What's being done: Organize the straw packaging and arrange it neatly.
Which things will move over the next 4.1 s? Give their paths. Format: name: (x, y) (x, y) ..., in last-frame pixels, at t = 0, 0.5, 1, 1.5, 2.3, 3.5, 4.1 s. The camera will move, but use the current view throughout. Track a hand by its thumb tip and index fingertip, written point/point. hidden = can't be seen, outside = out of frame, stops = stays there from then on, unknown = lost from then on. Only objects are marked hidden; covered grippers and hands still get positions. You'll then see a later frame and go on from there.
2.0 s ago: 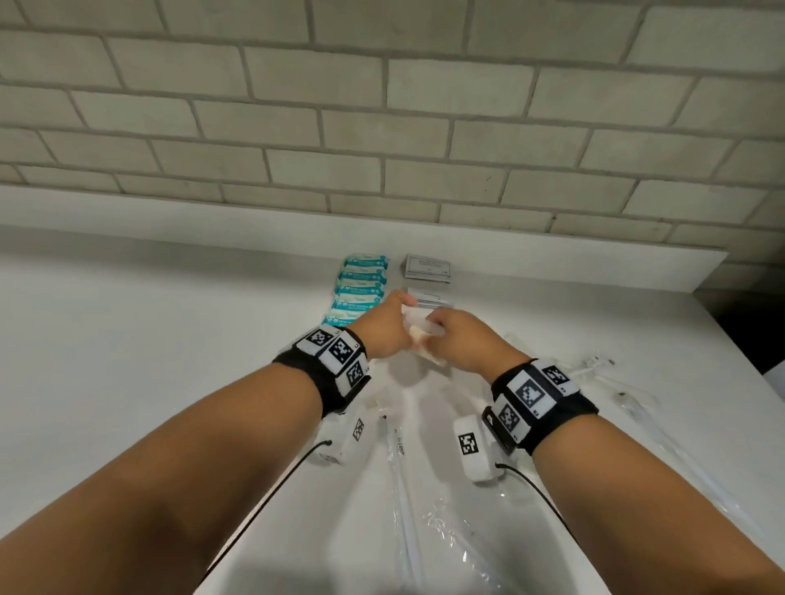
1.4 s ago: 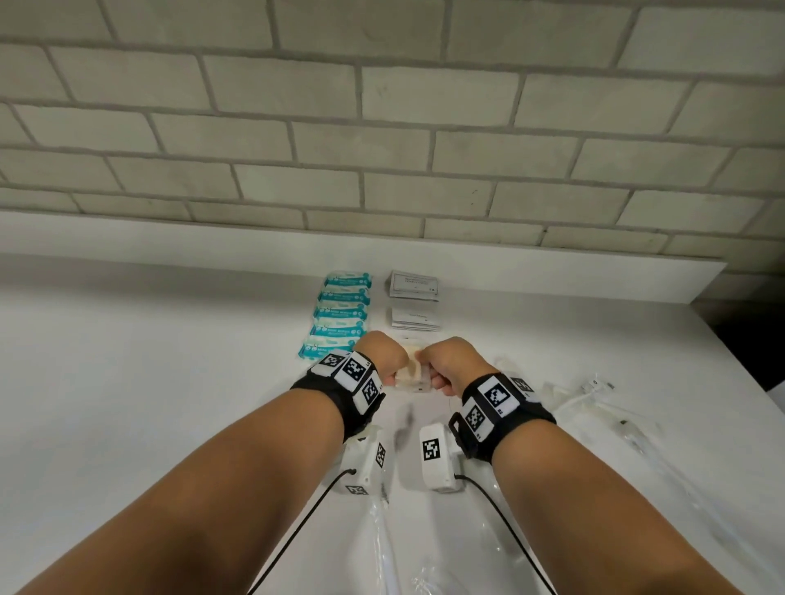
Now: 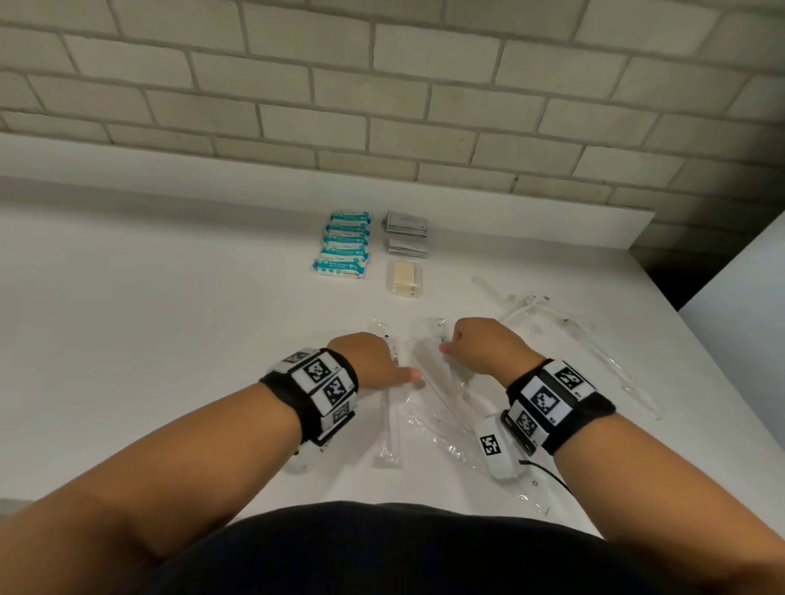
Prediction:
straw in clear wrapper: (390, 405) (440, 362) (490, 429) (538, 307) (445, 253) (477, 271) (478, 265)
straw in clear wrapper: (449, 356) (486, 331) (573, 319) (533, 291) (469, 247) (528, 269) (518, 268)
straw in clear wrapper: (521, 309) (521, 309) (521, 309) (521, 309) (475, 247) (540, 269) (540, 258)
straw in clear wrapper: (613, 366) (613, 366) (596, 360) (579, 354) (492, 241) (590, 301) (590, 301)
left hand: (420, 375)/(379, 372) (424, 374)/(427, 365) (460, 425)/(452, 410) (526, 326)/(509, 316) (472, 281)/(460, 265) (492, 315)/(478, 278) (481, 291)/(475, 269)
right hand: (444, 342)/(459, 353) (475, 320)/(477, 324) (580, 340)/(583, 348) (610, 371)/(610, 368) (515, 356)/(484, 358) (520, 311)/(526, 298) (527, 284)/(516, 281)

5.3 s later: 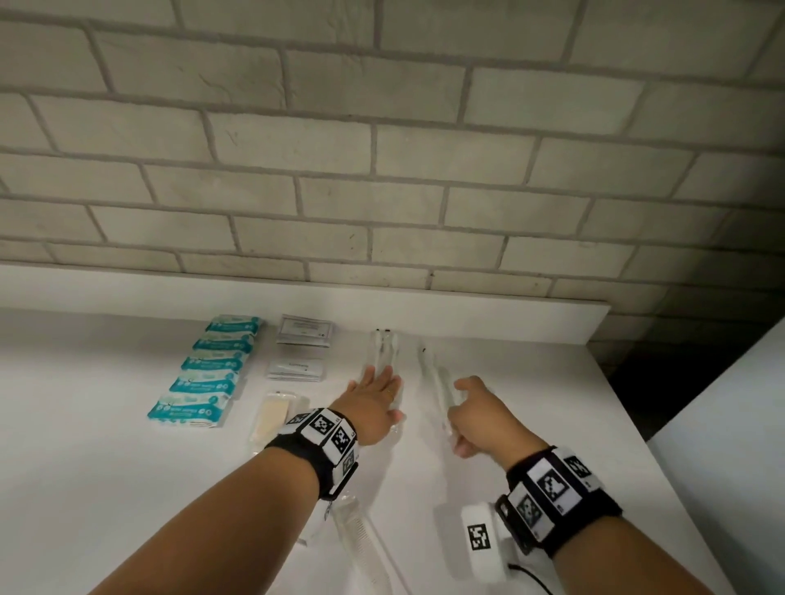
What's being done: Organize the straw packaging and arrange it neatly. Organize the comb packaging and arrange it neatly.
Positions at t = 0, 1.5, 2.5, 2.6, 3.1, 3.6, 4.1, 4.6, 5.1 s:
straw in clear wrapper: (438, 390) (495, 419) (415, 366) stops
straw in clear wrapper: (523, 456) (523, 456) (508, 449) (506, 446) (448, 374) (438, 380) (438, 373) stops
white comb in clear wrapper: hidden hidden hidden hidden hidden hidden hidden outside (281, 488)
white comb in clear wrapper: (364, 543) (364, 543) (364, 543) (364, 543) (364, 543) (364, 543) (364, 543) (404, 582) outside
left hand: (399, 410)/(397, 374) (415, 425)/(419, 386) (446, 432)/(442, 385) (442, 431)/(439, 386) (436, 429)/(436, 381) (432, 423)/(430, 377) (437, 412)/(433, 368) (377, 593)/(401, 545) (236, 537)/(254, 508)
right hand: (459, 415)/(458, 386) (516, 421)/(514, 418) (508, 436)/(528, 442) (505, 461)/(517, 455) (461, 376)/(459, 370) (442, 380)/(441, 360) (459, 382)/(460, 362) outside/(462, 543) outside

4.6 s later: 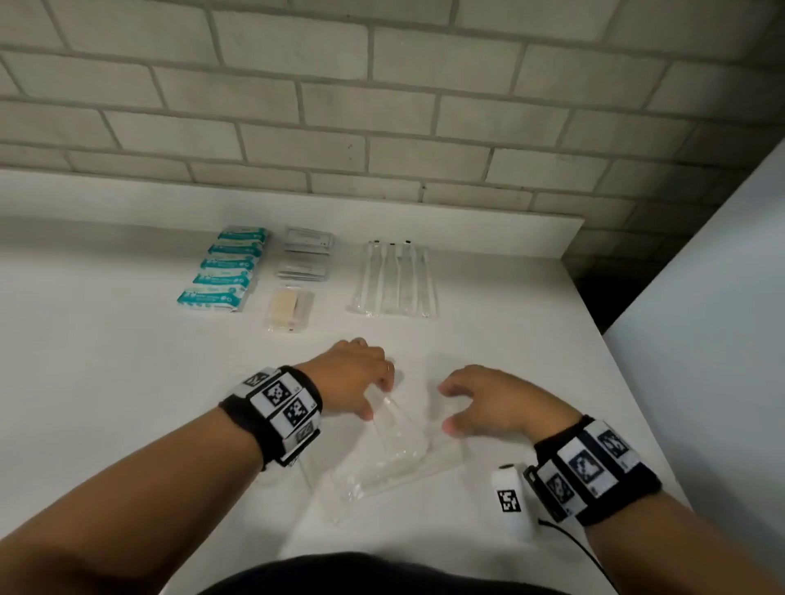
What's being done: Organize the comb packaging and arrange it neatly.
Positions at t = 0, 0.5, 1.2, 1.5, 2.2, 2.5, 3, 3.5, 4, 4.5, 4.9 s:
white comb in clear wrapper: (307, 469) (297, 339) (226, 400) (232, 406) (409, 337) (474, 361) (486, 331) (464, 307) (456, 287) (455, 278) (458, 278)
white comb in clear wrapper: (395, 427) (316, 447) (316, 447) (292, 408) (431, 342) (498, 358) (523, 329) (496, 316) (481, 299) stops
white comb in clear wrapper: (392, 475) (392, 475) (291, 376) (278, 424) (435, 424) (488, 425) (488, 425) (488, 425) (488, 425) (488, 425) (498, 384)
white comb in clear wrapper: hidden (388, 423) (361, 356) hidden hidden hidden (475, 440) stops
left hand: (374, 416)/(392, 388) (266, 364)/(278, 348) (219, 443)/(197, 420) (225, 450)/(204, 424) (430, 376)/(409, 344) (480, 366)/(479, 360) (484, 330)/(465, 309) (474, 338)/(470, 308) (463, 316)/(461, 289) stops
right hand: (444, 422)/(440, 384) (437, 437)/(425, 437) (362, 409)/(371, 389) (287, 457)/(324, 416) (453, 378)/(462, 368) (503, 361)/(504, 365) (544, 325)/(529, 328) (503, 337)/(493, 307) (488, 315)/(478, 288) (466, 393)/(466, 372) (483, 378)/(481, 365)

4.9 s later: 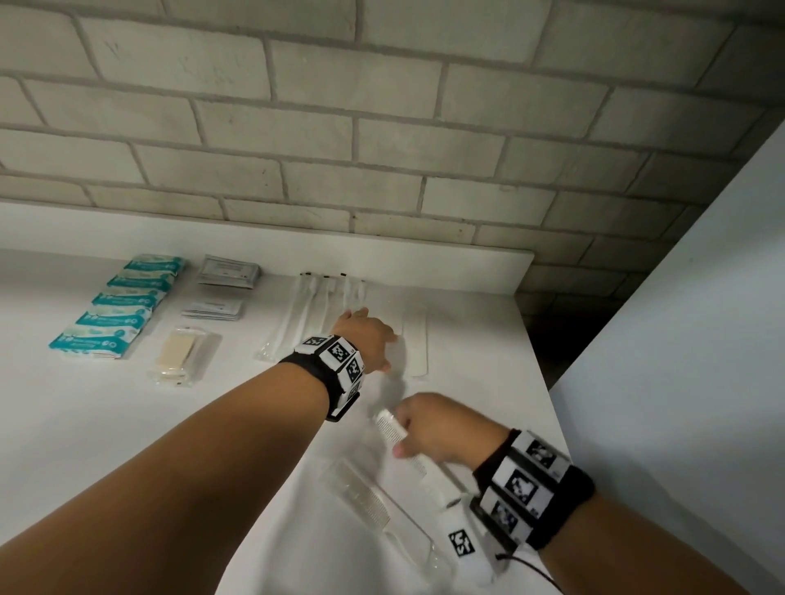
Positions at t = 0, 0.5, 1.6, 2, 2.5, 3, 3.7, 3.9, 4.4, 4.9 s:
white comb in clear wrapper: (388, 321) (388, 321) hidden hidden hidden hidden hidden hidden (420, 310) (423, 320)
white comb in clear wrapper: (416, 341) (416, 341) (416, 337) (418, 333) (413, 326) (416, 327) (420, 330) (421, 330) (441, 348) (473, 319)
white comb in clear wrapper: (417, 456) (474, 383) (457, 346) (457, 346) (457, 346) (457, 346) (457, 346) (457, 346) (457, 346) (483, 333)
white comb in clear wrapper: (386, 515) (386, 515) (386, 515) (400, 491) (490, 359) (501, 353) stops
white comb in clear wrapper: hidden hidden hidden (430, 507) (430, 507) (430, 507) (505, 366) (511, 357) (516, 357) (520, 356)
left hand: (391, 365)/(395, 331) (390, 359)/(395, 328) (386, 358)/(421, 348) (402, 351)/(417, 341) (408, 351)/(427, 342) (417, 356)/(424, 344) (413, 350)/(425, 341) (414, 349)/(425, 339) (416, 341)/(435, 323) (487, 373)/(474, 339)
right hand: (392, 453)/(398, 432) (475, 397)/(462, 356) (379, 496)/(387, 453) (411, 514)/(407, 484) (486, 362)/(498, 362) (430, 395)/(441, 383) (496, 357)/(478, 343) (513, 348)/(503, 334) (516, 357)/(505, 334) (520, 366)/(502, 341)

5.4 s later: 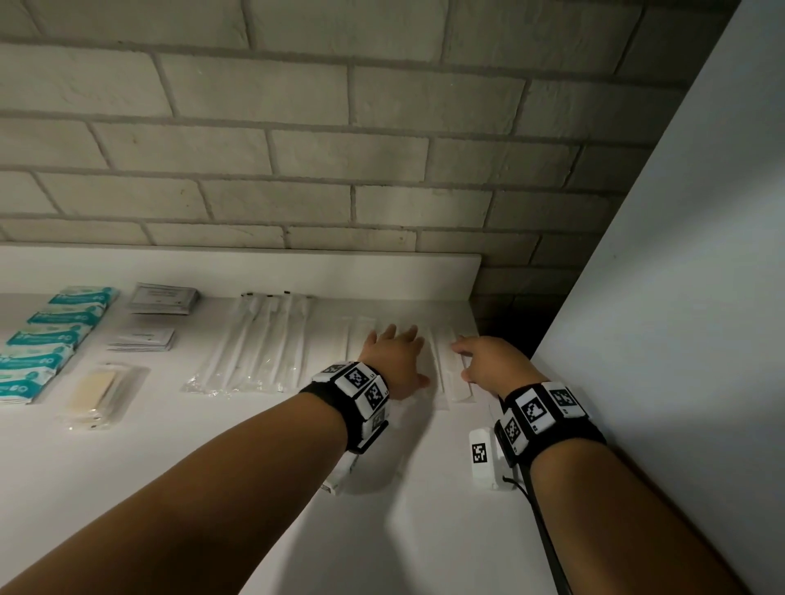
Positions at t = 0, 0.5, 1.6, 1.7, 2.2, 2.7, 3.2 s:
white comb in clear wrapper: (356, 340) (356, 340) (327, 332) (325, 337) (328, 334) (335, 335) (335, 335)
white comb in clear wrapper: (423, 358) (416, 354) (395, 355) (394, 349) (390, 340) (394, 358) (394, 344)
white comb in clear wrapper: (440, 368) (434, 368) (422, 338) (419, 336) (419, 336) (422, 347) (431, 365)
white comb in clear wrapper: (457, 366) (447, 338) stops
left hand: (429, 378)/(422, 336) (410, 388)/(401, 345) (349, 377)/(350, 331) (336, 382)/(341, 337) (342, 382)/(345, 340) (371, 384)/(378, 350) (401, 392)/(409, 358)
right hand: (468, 368)/(451, 341) (433, 385)/(425, 350) (393, 379)/(387, 346) (383, 379)/(378, 346) (372, 386)/(366, 355) (419, 373)/(397, 347) (450, 372)/(425, 346)

